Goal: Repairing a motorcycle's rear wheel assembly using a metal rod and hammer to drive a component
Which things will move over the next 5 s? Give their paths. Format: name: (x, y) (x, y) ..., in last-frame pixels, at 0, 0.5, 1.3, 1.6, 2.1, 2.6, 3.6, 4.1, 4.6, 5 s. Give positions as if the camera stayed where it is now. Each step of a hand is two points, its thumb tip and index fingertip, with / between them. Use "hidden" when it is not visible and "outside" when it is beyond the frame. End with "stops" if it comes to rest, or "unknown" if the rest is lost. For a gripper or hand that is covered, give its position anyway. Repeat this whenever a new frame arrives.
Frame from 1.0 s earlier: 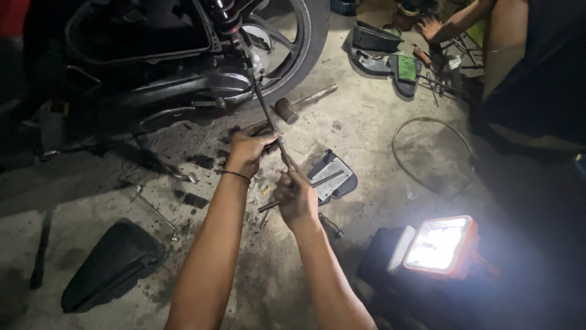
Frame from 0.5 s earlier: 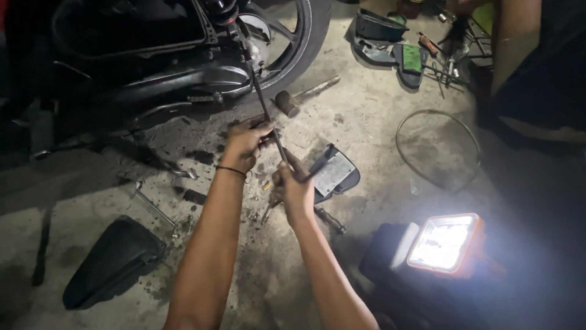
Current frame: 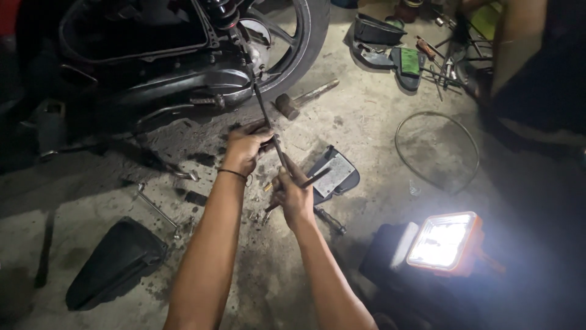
right hand: (282, 169)/(283, 157) (296, 163)/(297, 168) (297, 162)/(305, 166) (300, 170)/(307, 172) (288, 168)/(297, 175) (270, 178)/(275, 153) (281, 162)/(282, 151) (277, 168)/(278, 156) (286, 166)/(292, 174) (291, 167)/(298, 167)

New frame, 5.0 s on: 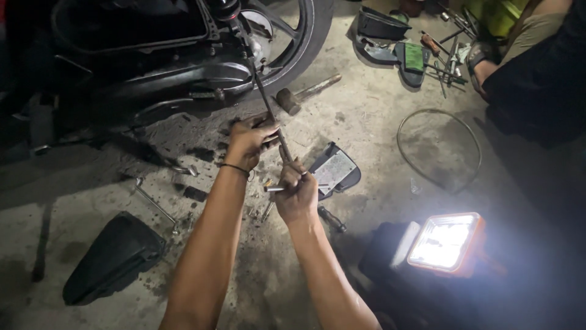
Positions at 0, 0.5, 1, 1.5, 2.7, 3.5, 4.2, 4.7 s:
left hand: (282, 122)/(269, 116) (286, 121)/(276, 129) (282, 126)/(275, 120) (271, 123)/(263, 119) (271, 130)/(267, 125) (280, 131)/(272, 122) (279, 127)/(271, 121) (273, 129)/(266, 123)
right hand: (295, 166)/(302, 166) (287, 158)/(288, 147) (287, 162)/(286, 153) (284, 158)/(282, 151) (274, 186)/(283, 155) (297, 170)/(302, 170) (291, 163)/(296, 166) (290, 168)/(287, 161)

